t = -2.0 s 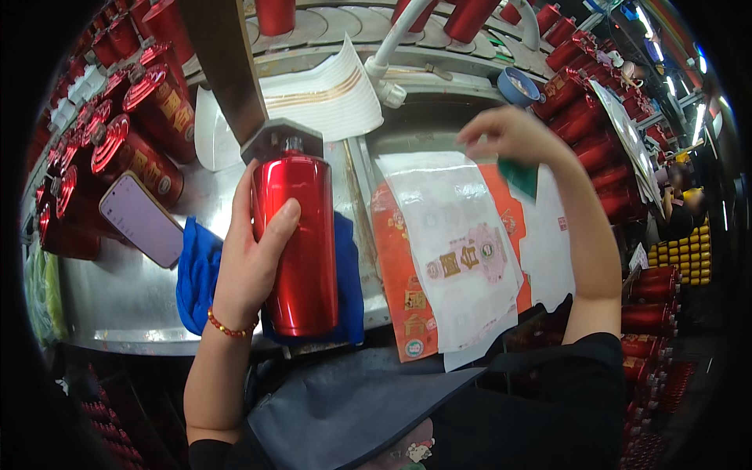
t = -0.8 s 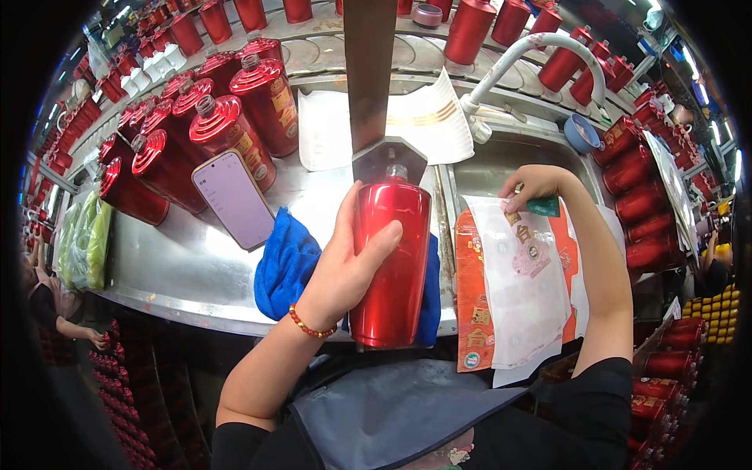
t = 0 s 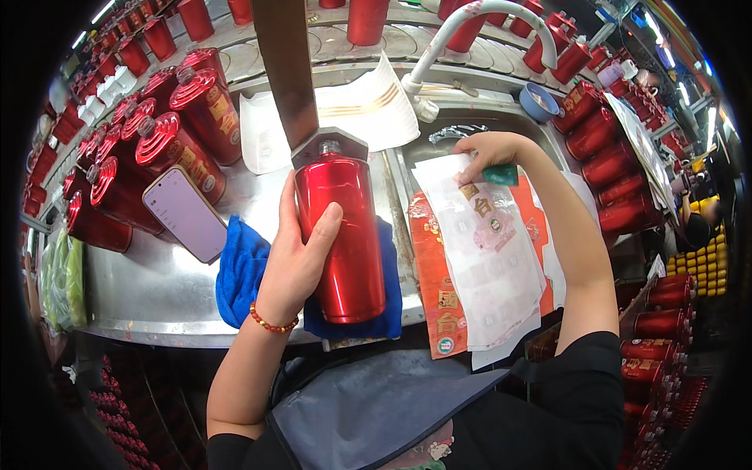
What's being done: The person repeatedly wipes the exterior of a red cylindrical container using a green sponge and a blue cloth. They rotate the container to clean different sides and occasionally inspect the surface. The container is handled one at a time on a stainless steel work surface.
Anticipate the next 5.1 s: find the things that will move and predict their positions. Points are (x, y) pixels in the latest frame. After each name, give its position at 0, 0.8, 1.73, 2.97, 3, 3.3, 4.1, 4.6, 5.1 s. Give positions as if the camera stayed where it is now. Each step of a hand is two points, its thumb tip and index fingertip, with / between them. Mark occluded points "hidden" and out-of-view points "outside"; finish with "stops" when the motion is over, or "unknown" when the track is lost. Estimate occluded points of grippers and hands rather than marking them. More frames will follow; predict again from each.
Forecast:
green plastic scraper: (501, 175) (500, 182) (407, 245) (446, 263) (450, 281) (437, 322) (443, 313) (445, 282) (421, 263)
large decal with gold characters: (486, 215) (475, 176) (360, 239) (355, 237) (355, 237) (355, 236) stops
left hand: (335, 205)/(299, 172) (349, 227)/(309, 186) (374, 280)/(300, 200) (320, 262)/(301, 213) (319, 264)/(301, 214) (321, 268)/(306, 223) (331, 273)/(309, 221) (308, 211)/(297, 181) (323, 177)/(311, 157)
right hand: (458, 179)/(458, 163) (475, 139)/(465, 131) (358, 183)/(347, 176) (397, 199)/(390, 168) (398, 226)/(388, 192) (375, 286)/(379, 217) (382, 277)/(380, 226) (384, 222)/(381, 193) (355, 203)/(355, 180)

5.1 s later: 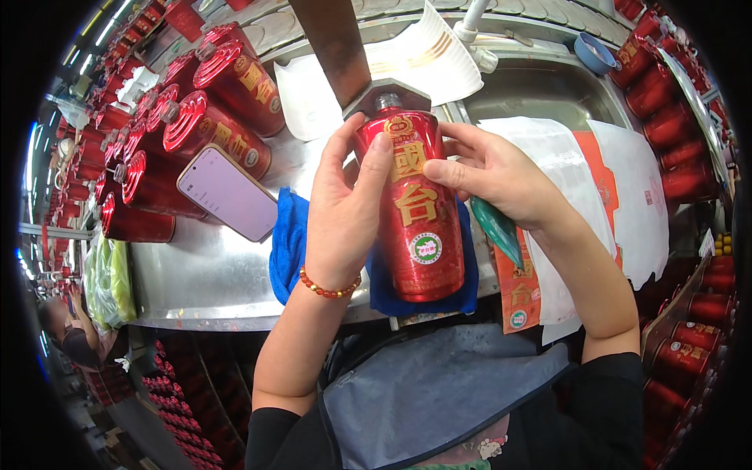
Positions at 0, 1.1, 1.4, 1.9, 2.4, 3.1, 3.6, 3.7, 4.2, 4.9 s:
red bottle: (414, 202) (411, 202) (410, 202) (408, 201) (410, 198) (412, 196) (424, 195) stops
green plastic scraper: (497, 230) (504, 227) (504, 256) (502, 301) (524, 176) (474, 255) (463, 303) (467, 263) (421, 307) (487, 250)
large decal with gold characters: (416, 200) (417, 198) (415, 197) (411, 192) (413, 192) (417, 183) (446, 183) (452, 178) (460, 185) (441, 193)
left hand: (382, 137)/(363, 116) (378, 171)/(354, 133) (391, 215)/(369, 159) (402, 235)/(367, 167) (432, 314)/(353, 170) (442, 284)/(359, 167) (446, 272)/(362, 174) (454, 275)/(375, 171) (449, 265)/(376, 177) (438, 286)/(371, 182)
right hand: (423, 164)/(416, 138) (438, 163)/(434, 135) (441, 195)/(432, 170) (444, 253)/(446, 186) (539, 129)/(507, 134) (501, 260)/(478, 252) (487, 310)/(460, 295) (488, 286)/(464, 266) (456, 313)/(414, 305) (493, 243)/(495, 215)

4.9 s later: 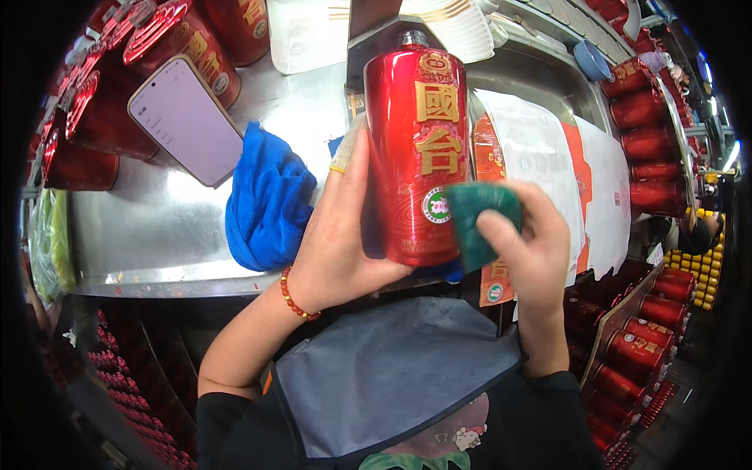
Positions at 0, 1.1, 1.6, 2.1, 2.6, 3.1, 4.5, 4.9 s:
green plastic scraper: (482, 219) (483, 79) (484, 32) (460, 62) (508, 73) (513, 115) (455, 199) (483, 141)
right hand: (489, 212)/(494, 184) (483, 95)/(469, 65) (475, 45)/(466, 19) (457, 80)/(445, 53) (500, 77)/(498, 57) (510, 131)/(508, 104) (494, 196)/(472, 162) (484, 152)/(475, 124)

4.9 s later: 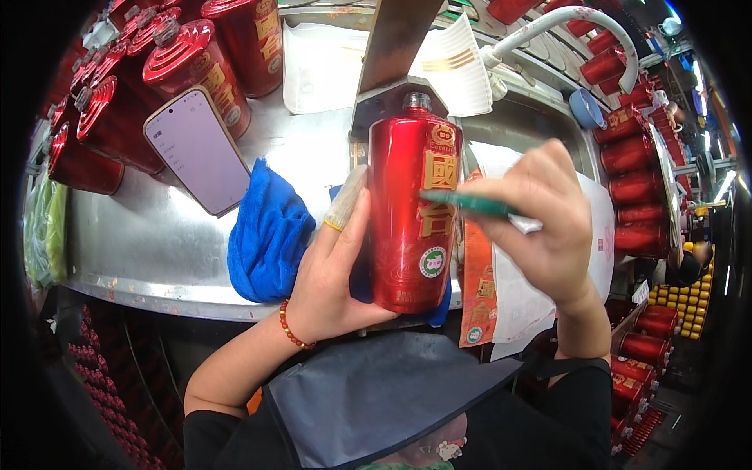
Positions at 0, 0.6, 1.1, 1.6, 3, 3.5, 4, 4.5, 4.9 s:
green plastic scraper: (470, 203) (401, 242) (429, 255) (560, 244) (493, 256) (415, 319) (439, 322) (454, 301) (506, 223)
crumpled blue cloth: (269, 235) (269, 235) (277, 225) (453, 216) (284, 196) stops
large decal with gold characters: (436, 216) (432, 203) (427, 206) (427, 206) (427, 206) (442, 242) (422, 205) (411, 203) (413, 211)
left hand: (406, 294)/(370, 183) (397, 297)/(364, 189) (301, 269)/(298, 226) (440, 277)/(476, 229) (384, 298)/(337, 200) (416, 278)/(390, 183) (399, 289)/(366, 182) (396, 287)/(370, 180) (416, 323)/(345, 174)
right hand: (471, 212)/(465, 189) (423, 257)/(406, 227) (433, 268)/(416, 254) (547, 248)/(560, 233) (481, 264)/(489, 244) (444, 326)/(416, 309) (453, 326)/(442, 313) (451, 303)/(458, 286) (495, 224)/(505, 207)

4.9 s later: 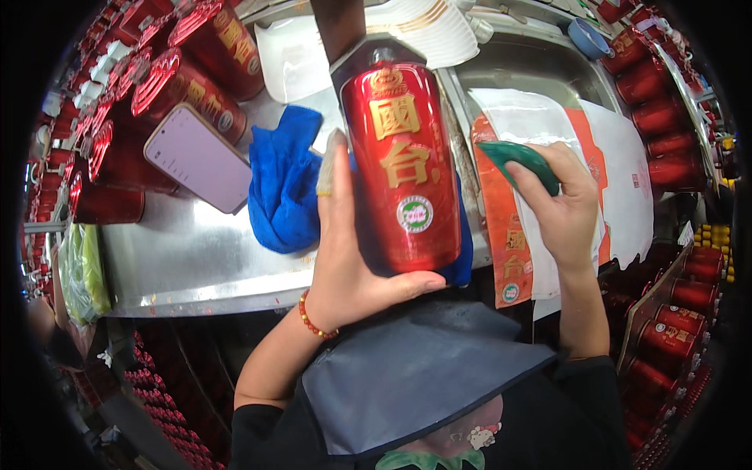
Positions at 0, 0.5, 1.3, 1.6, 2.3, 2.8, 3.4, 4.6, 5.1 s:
green plastic scraper: (519, 163) (474, 152) (447, 175) (432, 203) (449, 153) (400, 173) (636, 198) (634, 185) (608, 128)
large decal with gold characters: (404, 163) (392, 168) (413, 162) (416, 160) (418, 170) (407, 155) (395, 160) (370, 155) (366, 163)
left hand: (441, 285)/(337, 145) (435, 254)/(345, 139) (441, 261)/(359, 147) (443, 262)/(359, 148) (440, 259)/(364, 156) (405, 321)/(298, 192) (412, 283)/(398, 193) (387, 249)/(382, 193) (384, 250)/(379, 193)
right hand: (508, 166)/(515, 145) (483, 169)/(479, 138) (479, 208)/(443, 179) (476, 228)/(433, 194) (459, 162)/(445, 131) (442, 182)/(419, 167) (645, 167)/(632, 179) (617, 169)/(620, 149) (587, 106)/(582, 98)

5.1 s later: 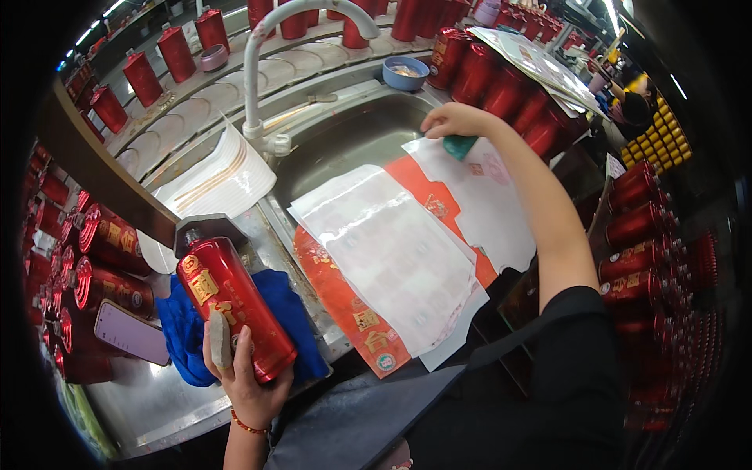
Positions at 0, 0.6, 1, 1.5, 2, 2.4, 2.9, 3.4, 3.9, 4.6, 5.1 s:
green plastic scraper: (459, 146) (476, 137) (500, 167) (468, 142) (436, 141) (352, 324) (297, 328) (303, 295) (342, 352) (342, 345) (339, 337)
small decal with square gold emblem: (489, 169) (489, 169) (481, 168) (459, 159) (373, 143) (225, 347) (185, 351) (201, 332) (217, 327) stops
left hand: (278, 363)/(241, 328) (285, 379)/(246, 345) (281, 371)/(241, 337) (284, 370)/(246, 337) (287, 366)/(214, 329) (300, 359)/(208, 306) (259, 333)/(211, 290) (240, 309)/(217, 268) (226, 320)/(210, 279) (240, 324)/(212, 280) (244, 327)/(215, 283)
right hand: (429, 140)/(424, 134) (437, 134)/(448, 144) (470, 164)/(469, 148) (442, 153)/(429, 139) (400, 115)/(396, 109) (308, 282)/(286, 281) (245, 289)/(239, 282) (249, 251)/(252, 244) (271, 332)/(272, 264) (273, 323)/(272, 269) (274, 310)/(271, 273)

